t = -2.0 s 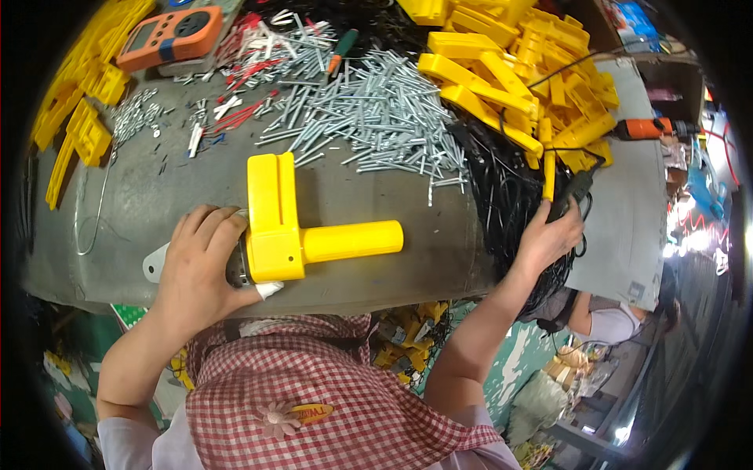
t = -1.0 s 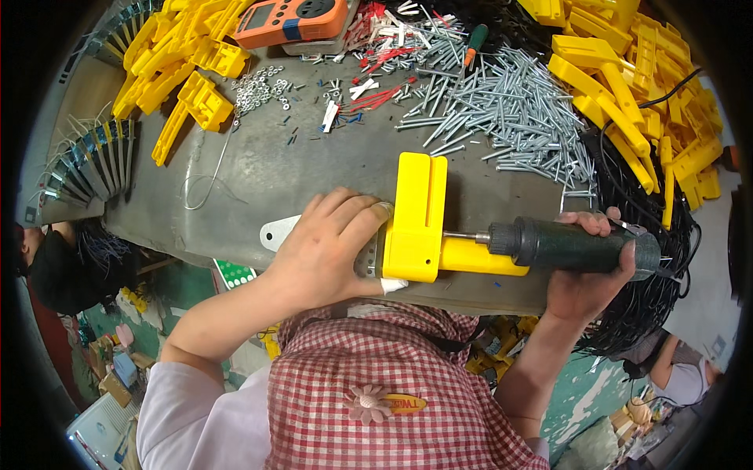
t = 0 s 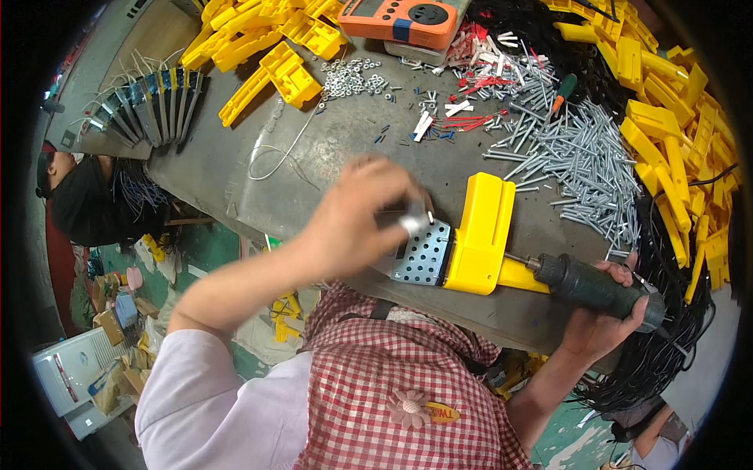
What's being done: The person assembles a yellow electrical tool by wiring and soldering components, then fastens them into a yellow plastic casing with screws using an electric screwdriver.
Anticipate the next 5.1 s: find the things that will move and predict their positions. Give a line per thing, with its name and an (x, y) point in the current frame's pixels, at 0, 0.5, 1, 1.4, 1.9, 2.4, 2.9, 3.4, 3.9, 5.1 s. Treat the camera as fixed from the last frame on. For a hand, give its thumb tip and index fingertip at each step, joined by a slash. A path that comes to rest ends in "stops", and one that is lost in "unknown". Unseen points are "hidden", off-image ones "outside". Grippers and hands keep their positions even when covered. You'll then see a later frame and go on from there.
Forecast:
yellow tool casing with metal heating plate: (474, 261) (477, 264) (481, 267) (491, 255) (490, 252) (484, 246) (475, 256) (473, 254) (460, 250) (484, 261)
dark green electric screwdriver: (598, 290) (603, 297) (613, 298) (617, 294) (604, 323) (597, 318) (600, 322) (601, 329) stops
left hand: (411, 220)/(408, 204) (421, 249)/(419, 240) (425, 253)/(438, 237) (443, 237)/(448, 214) (460, 269)/(466, 194) (380, 115)/(390, 95) (407, 278)/(409, 268) (406, 277)/(411, 272) (413, 271)/(407, 266) (423, 277)/(426, 266)
right hand: (643, 298)/(635, 262) (652, 314)/(648, 277) (659, 311)/(655, 274) (665, 312)/(660, 273) (647, 343)/(648, 304) (643, 334)/(640, 294) (644, 341)/(642, 302) (648, 356)/(650, 311) (654, 357)/(658, 299) (645, 348)/(644, 309)

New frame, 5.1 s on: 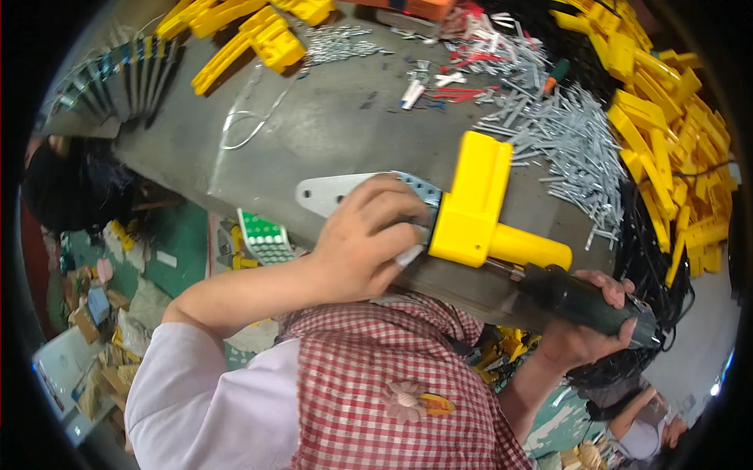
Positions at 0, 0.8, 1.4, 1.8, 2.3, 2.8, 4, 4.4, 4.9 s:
yellow tool casing with metal heating plate: (464, 233) (407, 228) (416, 249) stops
dark green electric screwdriver: (586, 304) (678, 295) stops
black power cord: hidden hidden (678, 315) (584, 265) (593, 269) (591, 268) (573, 273) (574, 277) (580, 276)
white insulating sleeve: hidden hidden hidden hidden hidden (448, 166) (474, 196) (479, 222) (489, 251)
white insulating sleeve: hidden hidden hidden hidden hidden hidden (398, 96) (427, 144) (441, 163)
left hand: (402, 251)/(406, 238) (342, 188)/(355, 163) (573, 335)/(610, 285) (454, 145)/(462, 111) (435, 156)/(434, 137) (459, 186)/(454, 162) (385, 110)/(385, 89) (411, 143)/(412, 121) (443, 172)/(437, 149)
right hand: (630, 319)/(626, 282) (638, 285)/(648, 286) (725, 307)/(730, 277) (504, 200)/(510, 166) (511, 203)/(514, 195) (489, 219)/(497, 212) (494, 189)/(487, 178) (490, 192)/(484, 190) (491, 205)/(488, 212)

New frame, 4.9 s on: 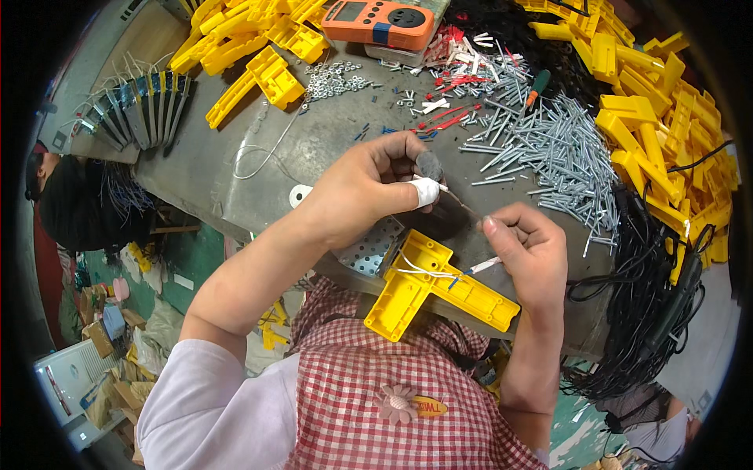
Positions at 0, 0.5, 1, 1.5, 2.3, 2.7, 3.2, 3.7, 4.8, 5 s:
black power cord: (576, 286) (574, 285) (577, 280) (555, 269) (579, 277) (576, 277) (581, 278) (563, 284) (584, 288) (583, 285)
white insulating sleeve: (485, 266) (475, 270) (479, 220) hidden hidden hidden hidden hidden hidden hidden
white insulating sleeve: (433, 184) (427, 189) (476, 201) (485, 201) (499, 201) hidden hidden hidden hidden hidden
red indicator light with leads: hidden hidden hidden hidden hidden (437, 119) (478, 165) (401, 187) (435, 206) (443, 239)
left hand: (435, 193)/(430, 172) (433, 207)/(425, 183) (451, 216)/(459, 195) (387, 216)/(410, 197) (411, 126)/(409, 109) (411, 123)/(421, 107) (460, 183)/(461, 144) (427, 184)/(431, 168) (443, 235)/(453, 215) (446, 239)/(457, 216)
right hand: (485, 222)/(483, 228) (478, 230)/(478, 232) (489, 212)/(487, 185) (446, 218)/(459, 218) (509, 184)/(497, 181) (496, 188)/(490, 183) (500, 174)/(500, 173) (455, 264)/(458, 254) (485, 237)/(490, 212) (481, 234)/(489, 227)

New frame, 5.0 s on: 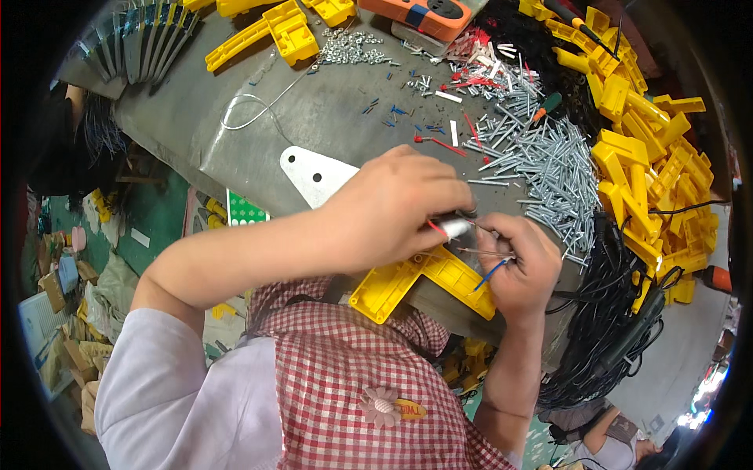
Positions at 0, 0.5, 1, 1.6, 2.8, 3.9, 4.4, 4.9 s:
yellow tool casing with metal heating plate: (409, 261) (409, 261) (409, 261) (409, 261) (409, 261) (431, 245) (436, 262) (438, 261)
black power cord: (565, 295) (557, 298) (553, 297) (554, 299) (584, 285) (554, 295) stops
red indicator light with leads: (437, 228) (404, 157) (419, 174) (442, 239) (425, 191) (451, 170) stops
left hand: (440, 228)/(456, 208) (443, 191)/(439, 173) (437, 199)/(443, 174) (441, 215)/(469, 182) (442, 193)/(454, 135) (420, 210)/(445, 209) (437, 244)/(454, 229) (440, 241)/(460, 223)
right hand: (473, 230)/(484, 224) (483, 207)/(476, 201) (471, 200)/(473, 193) (476, 193)/(459, 199) (466, 200)/(461, 199) (460, 260)/(468, 252) (472, 246)/(478, 240) (511, 201)/(519, 190)

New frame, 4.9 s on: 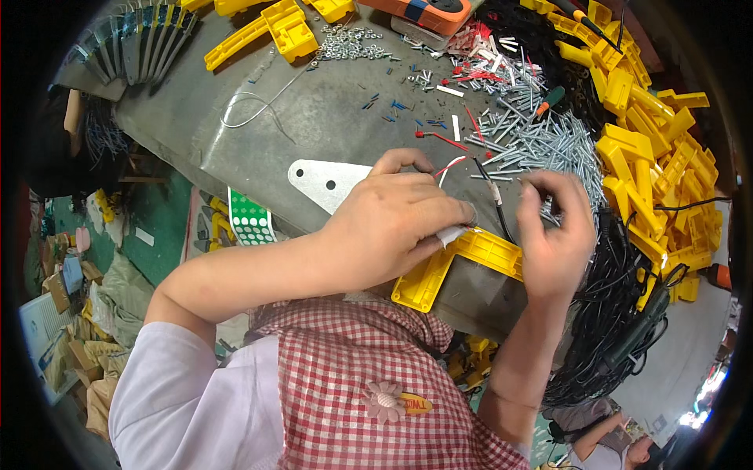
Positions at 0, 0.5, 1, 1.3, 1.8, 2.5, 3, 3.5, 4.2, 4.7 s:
yellow tool casing with metal heating plate: (438, 256) (436, 249) (432, 260) (433, 252) (432, 259) (431, 256) (445, 244) (447, 223) stops
black power cord: (508, 233) (568, 296) (566, 298) (565, 298) (562, 295) (570, 296) (571, 290) (550, 327) (548, 272) (548, 272)
black and orange soldering iron: (582, 19) (582, 19) (582, 19) (582, 19) (582, 19) (582, 19) (582, 19) (582, 19) (611, 25) (584, 92)
silver solder wire: (267, 105) (267, 105) (267, 105) (267, 105) (267, 105) (267, 105) (267, 105) (310, 81) (400, 48) (449, 88)
left hand: (439, 235)/(459, 217) (440, 220)/(459, 199) (446, 219)/(459, 206) (446, 217)/(462, 197) (445, 225)/(467, 201) (447, 222)/(477, 164) (456, 215)/(484, 167) (302, 138)/(322, 115) (431, 153)/(436, 129) (433, 133)/(448, 107)
right hand: (510, 194)/(519, 183) (486, 220)/(488, 202) (484, 217)/(485, 208) (476, 224)/(480, 212) (479, 219)/(477, 213) (486, 222)/(488, 213) (480, 208)/(477, 209) (499, 214)/(504, 208) (601, 29)/(608, 36) (618, 77)/(604, 80)

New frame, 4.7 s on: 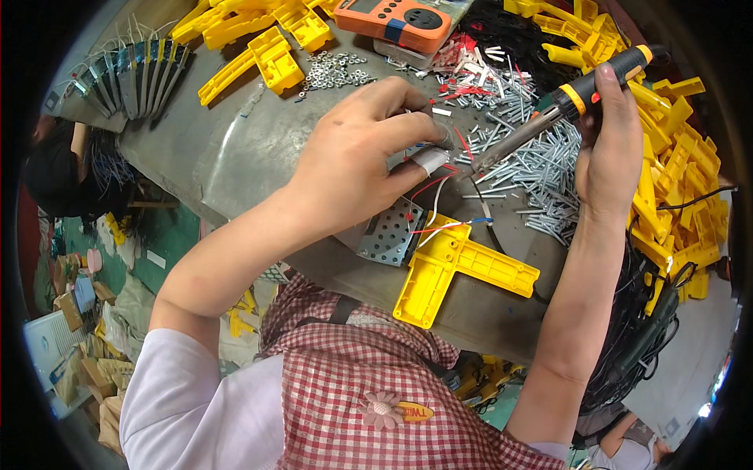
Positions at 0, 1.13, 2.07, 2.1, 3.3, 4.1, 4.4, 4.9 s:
yellow tool casing with metal heating plate: (440, 248) (440, 248) (440, 248) (440, 248) (419, 249) (401, 246) (404, 254) (403, 259)
black power cord: (539, 297) (539, 297) (539, 297) (539, 297) (539, 297) (581, 328) (560, 332) (536, 326)
white insulating sleeve: (486, 211) (486, 211) hidden hidden hidden (453, 246) (478, 255) hidden
white insulating sleeve: hidden hidden hidden hidden (480, 224) (456, 227) (464, 216) (447, 221)
red indicator light with leads: (419, 219) (419, 219) hidden hidden hidden (405, 198) hidden hidden
black and orange soldering iron: (571, 100) (552, 93) (559, 118) (559, 117) (562, 29) (553, 17) stops
silver solder wire: (431, 112) (444, 155) (455, 206) (455, 206) hidden (300, 146) stops
left hand: (420, 158)/(431, 131) (421, 164)/(429, 140) (425, 204)/(435, 181) (425, 204)/(436, 181) (354, 260)/(389, 189) (390, 210)/(404, 158) (410, 221)/(411, 208) (420, 232)/(427, 207)
right hand: (609, 77)/(595, 81) (586, 64)/(570, 86) (584, 87)/(569, 95) (583, 86)/(568, 92) (550, 48)/(554, 44) (463, 248)/(465, 234) (464, 225)/(466, 212) (460, 231)/(462, 219)

